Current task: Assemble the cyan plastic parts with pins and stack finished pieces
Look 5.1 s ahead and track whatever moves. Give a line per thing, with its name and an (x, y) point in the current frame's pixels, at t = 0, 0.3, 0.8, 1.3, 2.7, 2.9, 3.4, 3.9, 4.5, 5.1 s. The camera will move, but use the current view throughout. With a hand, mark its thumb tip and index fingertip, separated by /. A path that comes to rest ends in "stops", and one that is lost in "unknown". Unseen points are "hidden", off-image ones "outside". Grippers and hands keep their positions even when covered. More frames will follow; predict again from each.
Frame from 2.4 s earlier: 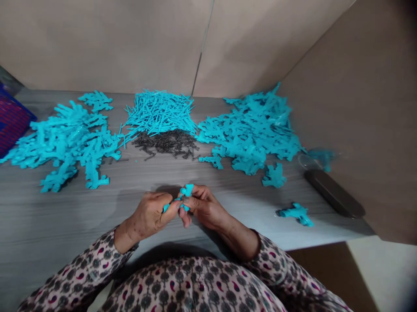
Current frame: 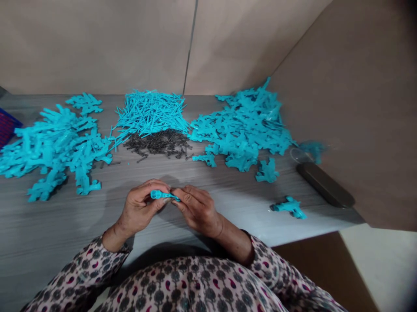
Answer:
cyan plastic toy gun assembly: (166, 196) (166, 196) (167, 191) (171, 198) (172, 198) (176, 196) (175, 191) (173, 194) (171, 198) (173, 194)
left hand: (169, 197)/(169, 195) (170, 198)/(169, 195) (171, 192)/(165, 177) (165, 193)/(165, 186) (168, 200)/(172, 197) (168, 199)/(172, 197) (166, 194)/(172, 191) (168, 196)/(172, 193) (172, 201)/(173, 201) (171, 198)/(173, 196)
right hand: (175, 202)/(168, 193) (174, 203)/(168, 195) (175, 192)/(169, 188) (174, 187)/(172, 193) (176, 189)/(172, 193) (184, 179)/(179, 177) (173, 194)/(172, 193) (173, 198)/(169, 194) (180, 200)/(176, 203) (177, 200)/(178, 197)

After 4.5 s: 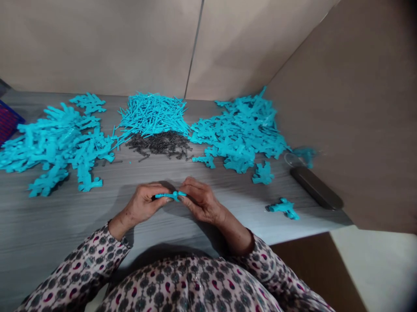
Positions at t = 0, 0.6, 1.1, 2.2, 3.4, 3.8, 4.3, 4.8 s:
cyan plastic toy gun assembly: (172, 196) (175, 192) (176, 193) (174, 187) (172, 197) (174, 198) (168, 193) (178, 183)
left hand: (173, 198)/(174, 199) (172, 196)/(174, 194) (170, 196)/(173, 194) (171, 189)/(168, 190) (174, 197)/(172, 196) (176, 199)/(174, 200) (175, 191)/(172, 193) (177, 190)/(175, 182)
right hand: (181, 197)/(177, 200) (179, 197)/(179, 194) (176, 197)/(178, 204) (178, 196)/(178, 199) (172, 206)/(182, 210) (175, 207)/(182, 215) (171, 197)/(170, 208) (182, 179)/(188, 191)

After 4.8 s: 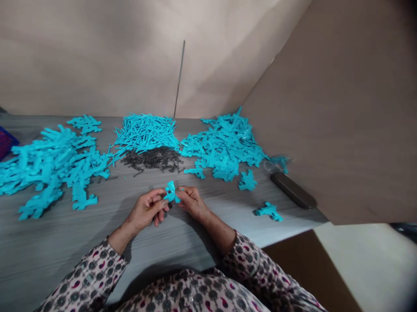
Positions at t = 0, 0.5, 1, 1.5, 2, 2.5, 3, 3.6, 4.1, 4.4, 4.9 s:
left hand: (170, 201)/(168, 194) (172, 201)/(167, 208) (174, 201)/(168, 206) (173, 200)/(166, 210) (176, 203)/(173, 213) (169, 203)/(168, 198) (161, 200)/(167, 195) (163, 199)/(162, 201) (165, 199)/(165, 206) (166, 198)/(162, 210) (166, 193)/(163, 208)
right hand: (174, 190)/(181, 201) (176, 193)/(183, 203) (177, 192)/(184, 203) (176, 193)/(183, 206) (176, 199)/(181, 215) (177, 188)/(184, 203) (180, 180)/(185, 201) (168, 206)/(175, 209) (172, 199)/(176, 208) (173, 198)/(175, 208) (172, 190)/(178, 201)

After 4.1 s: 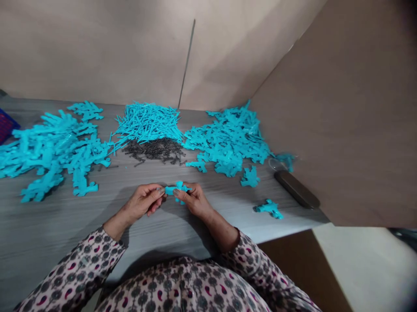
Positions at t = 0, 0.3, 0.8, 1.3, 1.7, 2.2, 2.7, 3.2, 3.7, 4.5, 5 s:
cyan plastic toy gun assembly: (177, 191) (178, 191) (173, 189) (174, 193) (170, 198) (168, 195) (164, 196) (172, 200) (183, 194) (265, 194) (262, 195)
cyan plastic toy gun half: (250, 177) (250, 177) (250, 177) (250, 177) (250, 177) (250, 177) (250, 177) (250, 177) (250, 177) (250, 177) (239, 180)
left hand: (166, 189)/(165, 197) (167, 188)/(162, 200) (167, 183)/(163, 198) (167, 185)/(158, 198) (159, 181)/(157, 201) (167, 190)/(154, 203) (166, 192)/(150, 204) (167, 195)/(155, 206) (163, 191)/(162, 198) (159, 188)/(157, 190) (160, 187)/(158, 192)
right hand: (173, 190)/(176, 200) (174, 189)/(175, 199) (173, 182)/(179, 193) (173, 180)/(175, 191) (172, 193)/(174, 200) (169, 197)/(172, 199) (167, 200)/(168, 203) (172, 199)/(174, 205) (181, 195)/(181, 193) (262, 190)/(253, 191) (236, 179)/(241, 175)

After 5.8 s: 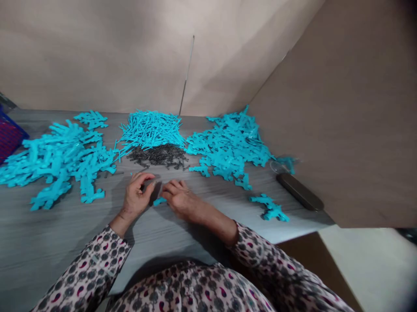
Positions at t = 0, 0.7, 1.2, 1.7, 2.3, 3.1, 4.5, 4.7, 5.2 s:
thin cyan plastic pin: hidden hidden hidden (157, 150) (178, 162) (183, 161) (169, 163) (174, 171) (173, 176)
small dark metal spring: hidden hidden hidden (186, 157) (172, 173) (167, 165) hidden (180, 168) (181, 174)
left hand: (154, 182)/(156, 179) (146, 170)/(148, 170) (142, 149)/(142, 150) (154, 155)/(154, 158) (172, 171)/(171, 172) (169, 164)/(164, 164) (169, 172)/(167, 177) (167, 180)/(166, 186) (163, 180)/(169, 182)
right hand: (169, 200)/(160, 200) (194, 168)/(191, 167) (197, 168)/(194, 167) (188, 159)/(187, 161) (169, 174)/(175, 175) (192, 157)/(193, 158) (174, 171)/(176, 167) (182, 169)/(178, 166) (184, 173)/(181, 177)

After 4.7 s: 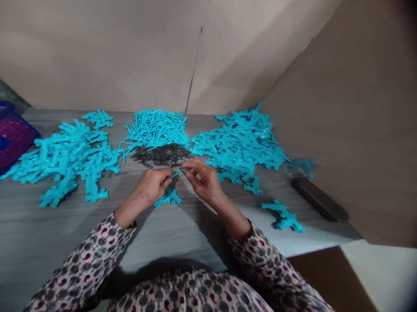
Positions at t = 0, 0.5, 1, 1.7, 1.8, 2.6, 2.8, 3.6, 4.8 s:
cyan plastic toy gun half: (169, 198) (169, 198) (169, 198) (168, 198) (169, 198) (169, 196) (170, 195) (174, 190) (175, 190)
thin cyan plastic pin: (177, 173) (176, 178) (174, 185) (178, 181) (180, 179) (197, 165) (181, 184) stops
small dark metal spring: (184, 170) (184, 176) (178, 184) (183, 181) (185, 179) (202, 166) (187, 183) hidden hidden
left hand: (170, 182)/(169, 188) (166, 182)/(172, 184) (163, 188)/(167, 193) (154, 205)/(158, 196) (152, 201)/(160, 196) (165, 203)/(166, 194) (160, 200)/(164, 199) (164, 190)/(171, 187) (164, 189)/(171, 187)
right hand: (186, 171)/(181, 168) (188, 175)/(184, 180) (184, 184)/(181, 187) (191, 180)/(190, 185) (193, 178)/(192, 183) (208, 167)/(207, 170) (194, 181)/(192, 186) (188, 185)/(184, 190) (188, 182)/(185, 188)

